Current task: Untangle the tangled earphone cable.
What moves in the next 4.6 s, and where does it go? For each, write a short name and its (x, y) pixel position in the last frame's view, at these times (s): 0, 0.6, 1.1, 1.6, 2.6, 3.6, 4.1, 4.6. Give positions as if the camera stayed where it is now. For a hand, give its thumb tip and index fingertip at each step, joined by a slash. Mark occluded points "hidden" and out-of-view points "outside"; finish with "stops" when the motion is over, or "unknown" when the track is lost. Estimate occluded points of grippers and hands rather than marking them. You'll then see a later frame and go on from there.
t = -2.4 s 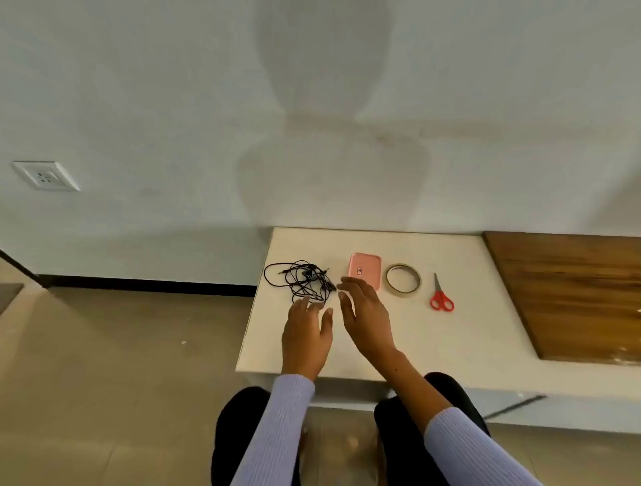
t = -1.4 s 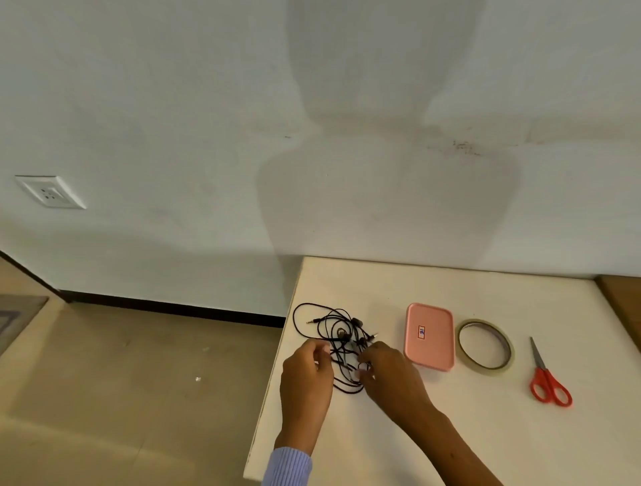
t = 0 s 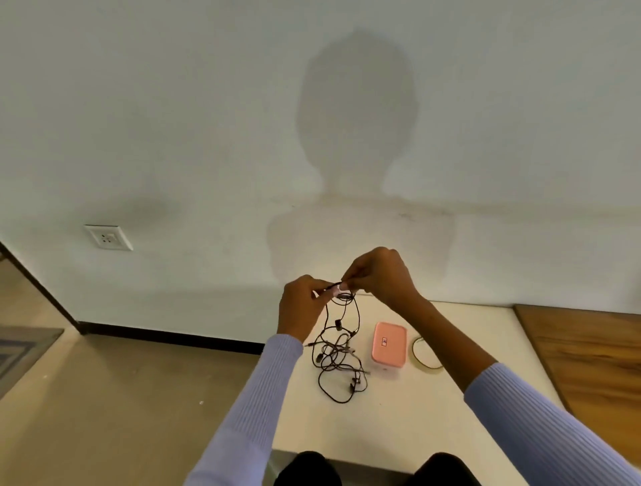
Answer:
black wired earphones: (340, 316) (341, 304) (341, 304) (343, 304) (351, 286) (348, 284) (360, 270) (362, 282)
left hand: (338, 288)/(333, 284) (334, 269)/(331, 271) (345, 261)/(344, 263) (329, 260)/(327, 261) (336, 302)/(333, 300) (347, 312)/(342, 292) (331, 308)/(335, 312) (329, 282)/(343, 291)
right hand: (344, 286)/(344, 282) (376, 275)/(372, 273) (359, 280)/(358, 283) (362, 277)/(364, 273) (378, 263)/(379, 255) (340, 266)/(340, 268) (357, 251)/(357, 253) (365, 263)/(364, 265)

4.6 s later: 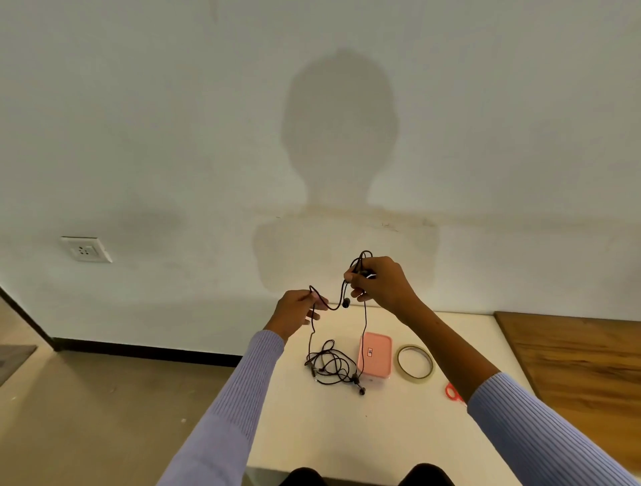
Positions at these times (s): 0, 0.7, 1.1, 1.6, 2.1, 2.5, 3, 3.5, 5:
black wired earphones: (346, 294) (350, 286) (351, 304) (356, 301) (376, 303) (389, 328) (396, 386) (397, 404) (400, 397)
left hand: (313, 294)/(327, 302) (331, 322)/(337, 319) (339, 297)/(336, 288) (342, 330)/(327, 311) (340, 349)/(343, 343) (342, 366)/(344, 357) (345, 410)/(348, 401) (339, 407)/(339, 398) (354, 413)/(378, 395)
right hand: (348, 275)/(347, 276) (353, 248)/(351, 251) (331, 321)/(348, 317) (342, 306)/(343, 305) (363, 305)/(361, 304) (378, 328)/(377, 327) (388, 385)/(387, 385) (389, 401)/(393, 400) (378, 407)/(372, 408)

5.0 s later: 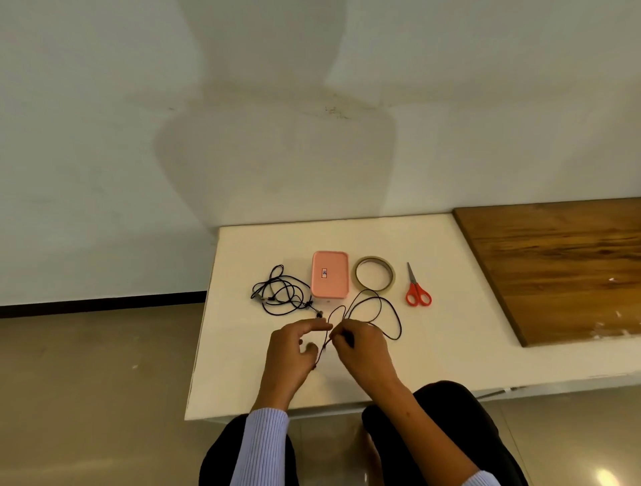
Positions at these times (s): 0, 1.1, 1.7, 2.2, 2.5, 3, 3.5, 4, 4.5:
black wired earphones: (361, 319) (362, 332) (352, 332) (344, 331) (352, 331) (346, 326) (346, 335) (350, 327) (343, 331)
left hand: (311, 345)/(336, 322) (315, 312)/(316, 310) (292, 332)/(300, 312) (281, 322)/(284, 315) (289, 325)/(294, 295) (294, 313)/(299, 306) (332, 316)/(334, 299) (285, 312)/(288, 296) (311, 313)/(316, 304)
right hand: (337, 333)/(331, 335) (319, 321)/(317, 318) (322, 321)/(322, 321) (334, 317)/(332, 314) (348, 310)/(349, 310) (343, 312)/(343, 311) (329, 313)/(326, 310) (363, 303)/(362, 302) (333, 313)/(330, 312)

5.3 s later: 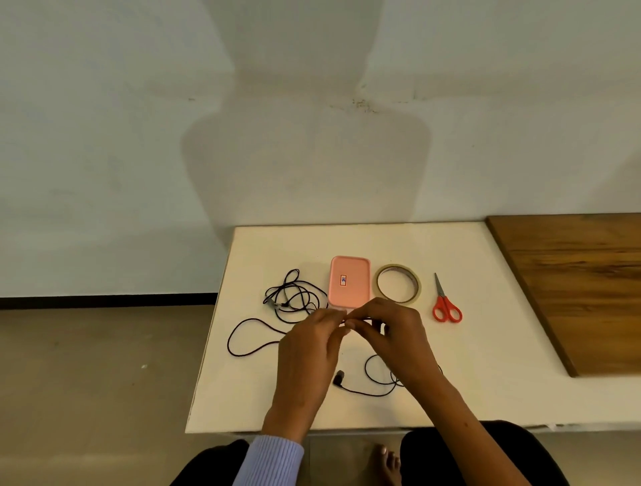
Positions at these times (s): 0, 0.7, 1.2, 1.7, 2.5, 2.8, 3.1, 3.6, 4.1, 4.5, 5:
black wired earphones: (351, 346) (354, 342) (358, 322) (350, 341) (334, 350) (333, 349) (330, 348) (327, 339) (331, 335) (325, 349) (330, 329)
left hand: (348, 324)/(350, 303) (350, 323)/(357, 301) (306, 304)/(314, 291) (342, 325)/(346, 299) (322, 331)/(324, 324) (320, 330)/(325, 323) (313, 323)/(319, 315) (290, 316)/(297, 309) (284, 315)/(287, 306) (335, 329)/(347, 321) (280, 317)/(287, 310)
right hand: (348, 322)/(344, 319) (351, 319)/(348, 315) (371, 311)/(378, 299) (357, 320)/(347, 310) (346, 345)/(349, 340) (341, 350)/(347, 346) (333, 344)/(344, 335) (354, 331)/(343, 342) (363, 320)/(357, 342) (339, 320)/(335, 337) (359, 329)/(357, 332)

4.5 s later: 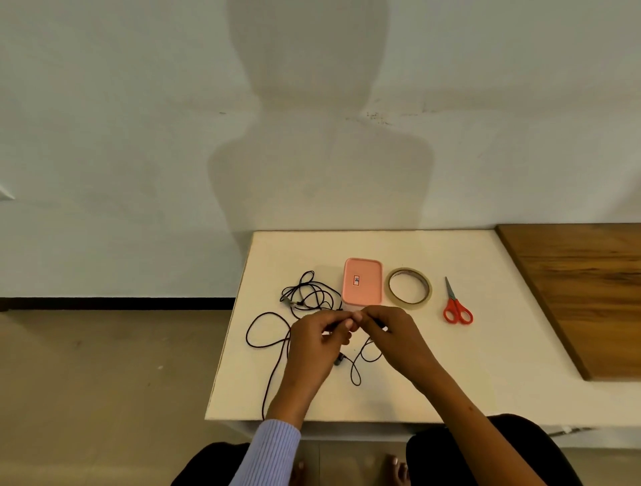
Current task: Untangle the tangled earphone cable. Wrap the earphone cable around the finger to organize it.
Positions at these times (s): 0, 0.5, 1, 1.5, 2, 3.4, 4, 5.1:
black wired earphones: (340, 339) (345, 321) (341, 332) (338, 325) (339, 323) (300, 349) (315, 357) (334, 348)
left hand: (349, 320)/(361, 312) (298, 309)/(305, 302) (333, 320)/(344, 302) (322, 311)/(327, 310) (302, 316)/(315, 308) (277, 342)/(282, 337) (317, 321)/(328, 330) (344, 338)/(353, 309)
right hand: (353, 312)/(349, 328) (372, 321)/(370, 324) (357, 319)/(359, 327) (362, 315)/(362, 321) (387, 315)/(384, 318) (317, 363)/(315, 359) (317, 348)/(319, 342) (350, 322)/(340, 314)

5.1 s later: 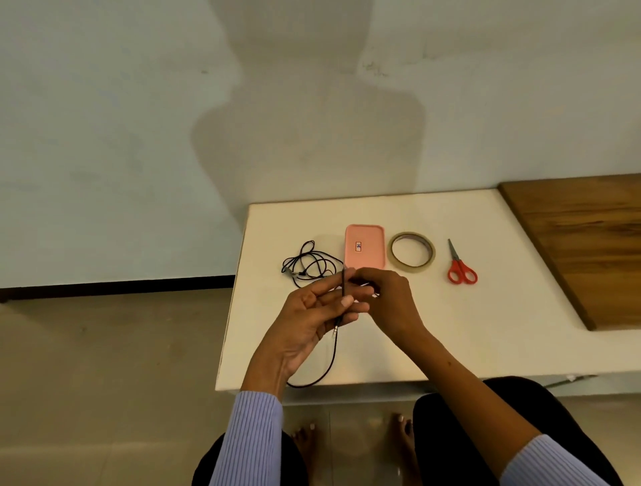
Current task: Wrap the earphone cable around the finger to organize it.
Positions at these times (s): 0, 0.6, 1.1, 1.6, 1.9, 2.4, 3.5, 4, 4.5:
left hand: (350, 301)/(358, 273) (336, 287)/(296, 252) (340, 306)/(305, 260) (353, 328)/(341, 274) (357, 338)/(357, 283) (360, 329)/(371, 273) (348, 309)/(319, 263) (362, 334)/(358, 281) (361, 338)/(372, 283)
right hand: (355, 287)/(344, 280) (334, 304)/(327, 304) (333, 318)/(327, 313) (342, 292)/(339, 284) (343, 289)/(339, 282) (356, 274)/(350, 270) (340, 303)/(333, 300) (352, 275)/(347, 271) (359, 266)/(357, 260)

